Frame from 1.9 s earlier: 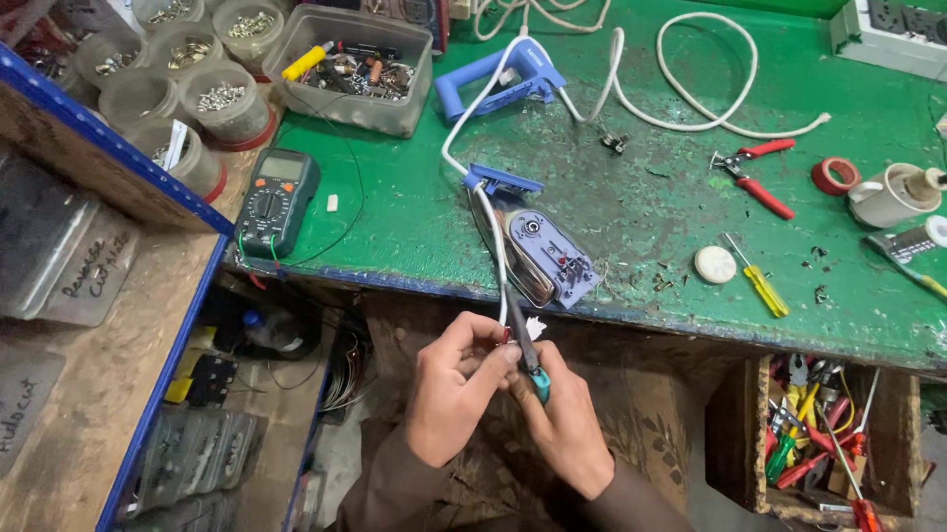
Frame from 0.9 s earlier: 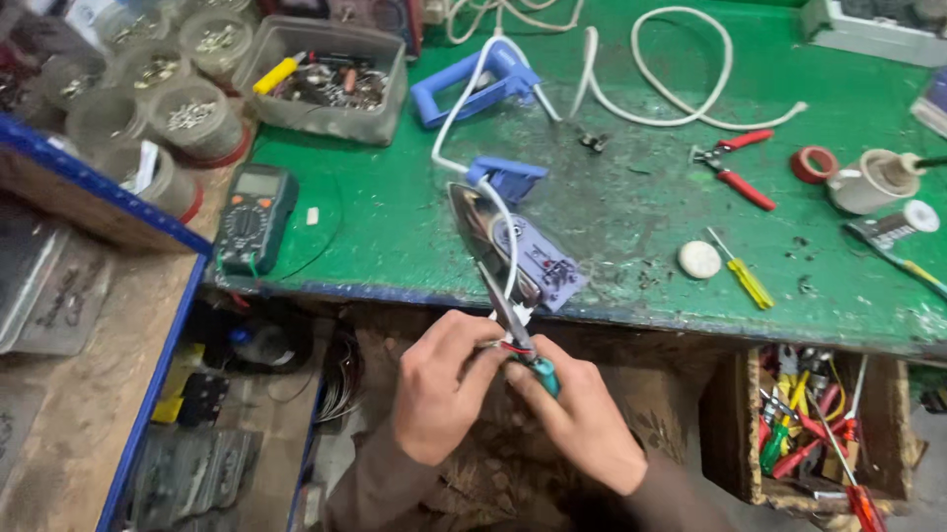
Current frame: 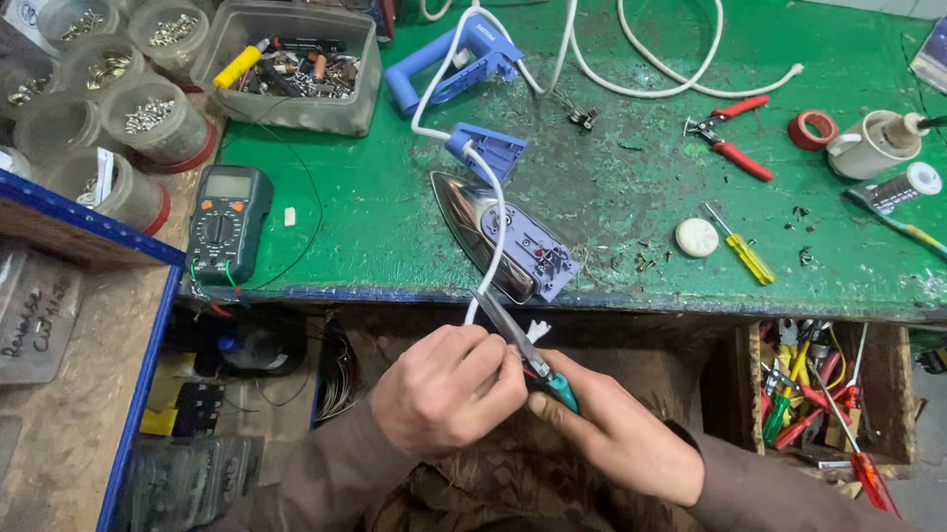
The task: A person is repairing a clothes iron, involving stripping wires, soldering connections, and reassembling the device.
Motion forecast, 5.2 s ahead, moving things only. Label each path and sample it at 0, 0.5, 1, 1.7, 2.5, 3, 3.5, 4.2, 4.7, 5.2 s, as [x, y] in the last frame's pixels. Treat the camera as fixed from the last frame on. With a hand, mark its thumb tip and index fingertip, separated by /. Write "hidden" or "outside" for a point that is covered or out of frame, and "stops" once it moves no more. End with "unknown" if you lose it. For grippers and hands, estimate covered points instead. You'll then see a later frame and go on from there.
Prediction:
teal-handled long-nose pliers: [539, 365] [525, 367] [517, 373] [507, 371] [507, 378] [555, 383] [584, 394] stops
white power cord: [502, 225] [502, 241] [502, 249] [495, 244] [478, 252] [492, 244] [537, 221] [537, 240] [538, 255] [528, 206]
red-handled wire stripper: [722, 133] [722, 133] [722, 133] [722, 133] [722, 133] [722, 133] [722, 133] [722, 133] [720, 127] [860, 145]
blue plastic iron rear cover: [487, 152] [487, 152] [487, 152] [487, 152] [487, 152] [487, 152] [487, 152] [487, 152] [487, 152] [459, 169]
left hand: [515, 361]/[508, 362] [500, 358]/[493, 352] [496, 368]/[487, 365] [482, 357]/[475, 355] [505, 378]/[489, 376] [453, 355]/[444, 321] [547, 321]/[571, 302] [559, 384]/[563, 381] [541, 400]/[548, 403] [488, 305]/[485, 298]
right hand: [527, 399]/[512, 374] [501, 382]/[509, 387] [491, 382]/[495, 372] [486, 384]/[472, 361] [499, 387]/[499, 381] [546, 397]/[531, 367] [588, 405]/[587, 361] [623, 341]/[607, 326] [719, 152]/[730, 143] [826, 161]/[829, 114]

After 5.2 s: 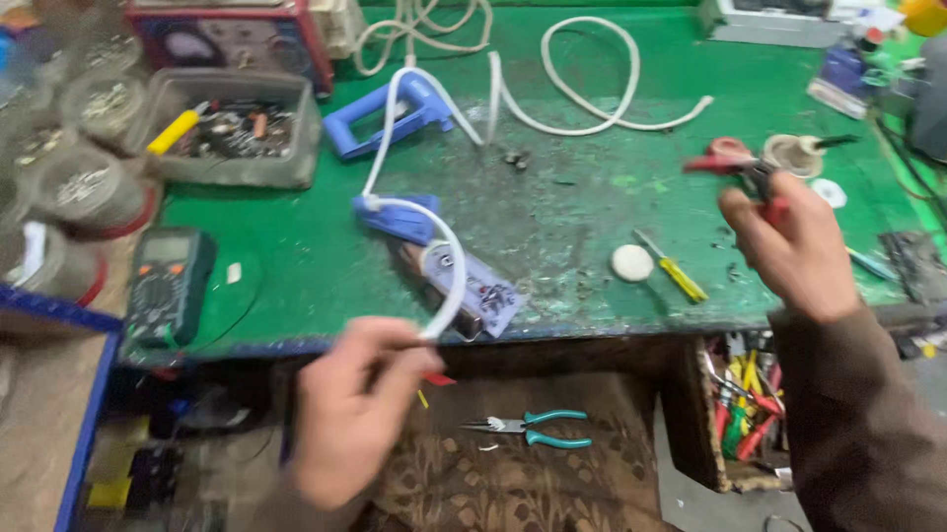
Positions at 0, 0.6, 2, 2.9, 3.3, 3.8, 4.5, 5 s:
white power cord: [456, 254] [449, 261] [458, 262] [464, 264] [460, 259] [307, 160] [436, 167] [425, 163]
red-handled wire stripper: [752, 177] [520, 348] [533, 379] [521, 389] [680, 314] [771, 253] [765, 265] [765, 265]
blue plastic iron rear cover: [400, 217] [399, 225] [402, 228] [402, 228] [402, 228] [353, 202] [381, 192] [384, 215]
left hand: [423, 353]/[421, 346] [478, 358]/[478, 363] [477, 375]/[489, 373] [497, 383]/[496, 376] [419, 354]/[425, 349] [271, 225]/[256, 214] [456, 285]/[463, 280] [461, 286]/[466, 282]
right hand: [725, 193]/[724, 151] [540, 370]/[513, 315] [517, 380]/[510, 350] [513, 385]/[495, 363] [648, 307]/[642, 282] [750, 261]/[773, 231] [555, 311]/[558, 283] [493, 293]/[505, 284]

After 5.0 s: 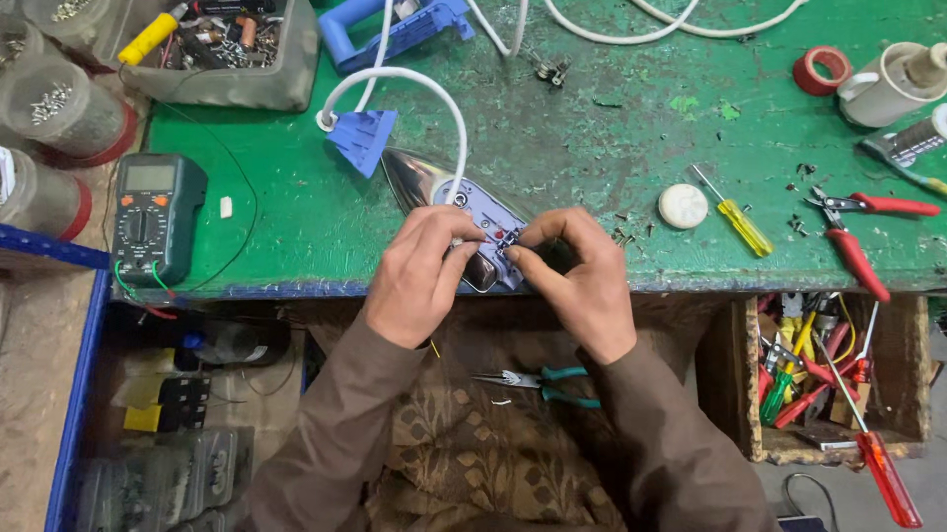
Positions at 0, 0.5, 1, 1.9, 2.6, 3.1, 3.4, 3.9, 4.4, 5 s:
white power cord: [429, 84] [431, 82] [433, 82] [461, 96] [469, 108] [439, 133] [442, 139] [438, 139] [435, 139] [465, 127]
thin dark-green-handled screwdriver: outside outside outside outside outside [855, 206] [628, 268] [609, 261] [609, 248] [731, 206]
right hand: [511, 250]/[526, 240] [503, 242]/[522, 241] [527, 227]/[540, 212] [732, 197]/[737, 177] outside [834, 224]/[880, 178] [637, 276]/[686, 274] [623, 268]/[669, 270] [614, 257]/[662, 257] [755, 213]/[799, 220]

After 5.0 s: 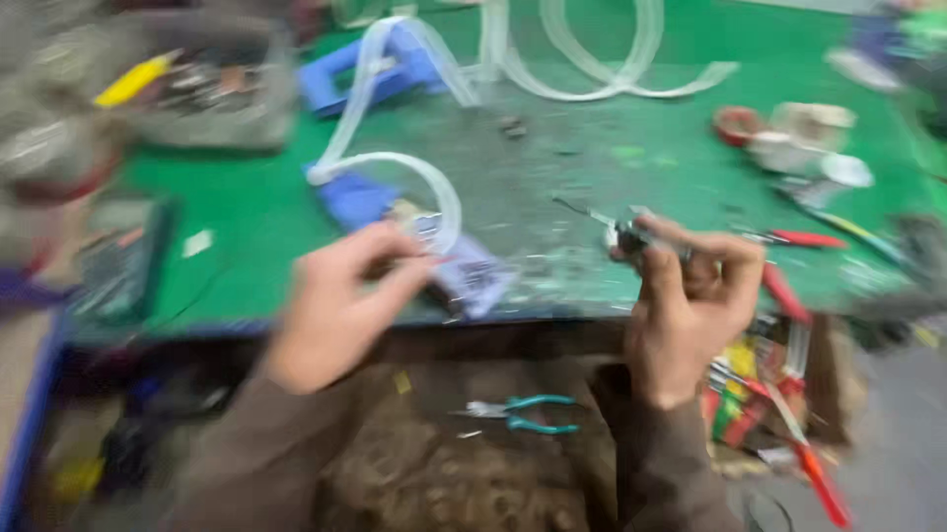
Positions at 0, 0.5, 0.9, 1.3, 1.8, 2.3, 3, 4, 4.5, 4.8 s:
white power cord: [423, 168] [413, 202] [408, 217] [440, 171] [449, 162] [445, 160] [446, 165] [435, 144] [474, 155] [464, 156]
blue plastic iron rear cover: [352, 198] [340, 208] [337, 214] [358, 200] stops
thin dark-green-handled screwdriver: [645, 236] [941, 85] [868, 101] [850, 114] stops
blue and yellow toothbrush: [840, 223] [840, 223] [840, 223] [816, 217] [831, 403] hidden hidden hidden hidden hidden
white spool of solder wire: [836, 177] [836, 177] [836, 177] [836, 177] [836, 177] [819, 178] [825, 182] [815, 182] stops
left hand: [435, 264]/[428, 267] [304, 300]/[312, 291] [303, 337]/[313, 325] [353, 266]/[353, 263] [377, 259]/[373, 255] [377, 262]/[374, 257] [374, 261]/[374, 257] [406, 267]/[406, 253] [463, 268]/[463, 261] [458, 271]/[455, 266]
right hand: [667, 242]/[701, 248] [934, 79]/outside [887, 109]/[936, 83] [840, 236]/[835, 215] [852, 427]/[859, 419] [785, 185]/[835, 184] [811, 203]/[859, 174] unknown

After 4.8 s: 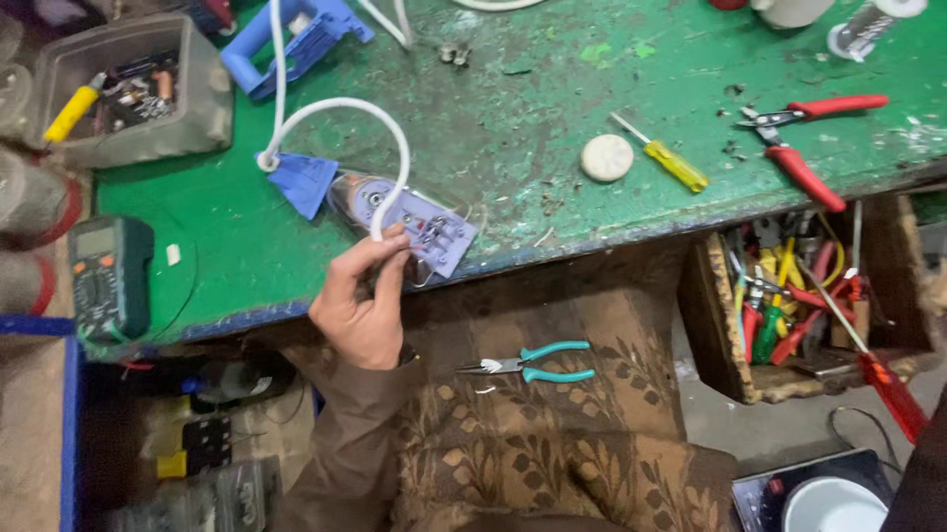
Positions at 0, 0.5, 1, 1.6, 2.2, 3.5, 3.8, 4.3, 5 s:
white power cord: [377, 114] [393, 121] [391, 121] [390, 122] [381, 119] [345, 118] stops
red and green soldering iron: hidden outside outside outside outside [552, 300] [536, 298] stops
left hand: [407, 244]/[398, 241] [400, 247]/[378, 254] [403, 253]/[382, 263] [403, 258]/[383, 264] [402, 260]/[382, 262] [404, 263]/[394, 274] stops

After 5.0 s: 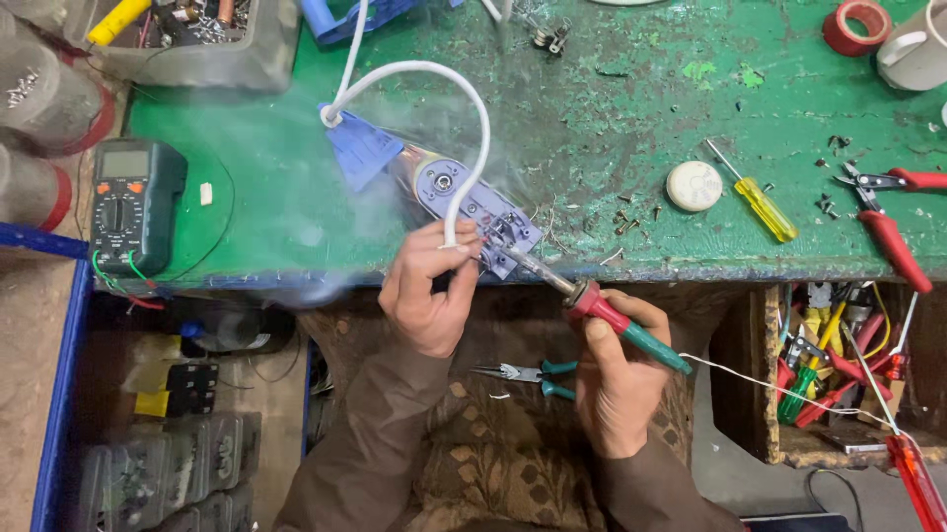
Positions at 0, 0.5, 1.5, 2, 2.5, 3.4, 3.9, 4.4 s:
red and green soldering iron: [595, 304] [592, 304] [599, 307] [605, 308] [611, 311] stops
right hand: [597, 326]/[620, 306] [593, 326]/[619, 306] [600, 331]/[625, 311] [608, 332]/[633, 310] [615, 336]/[639, 312] stops

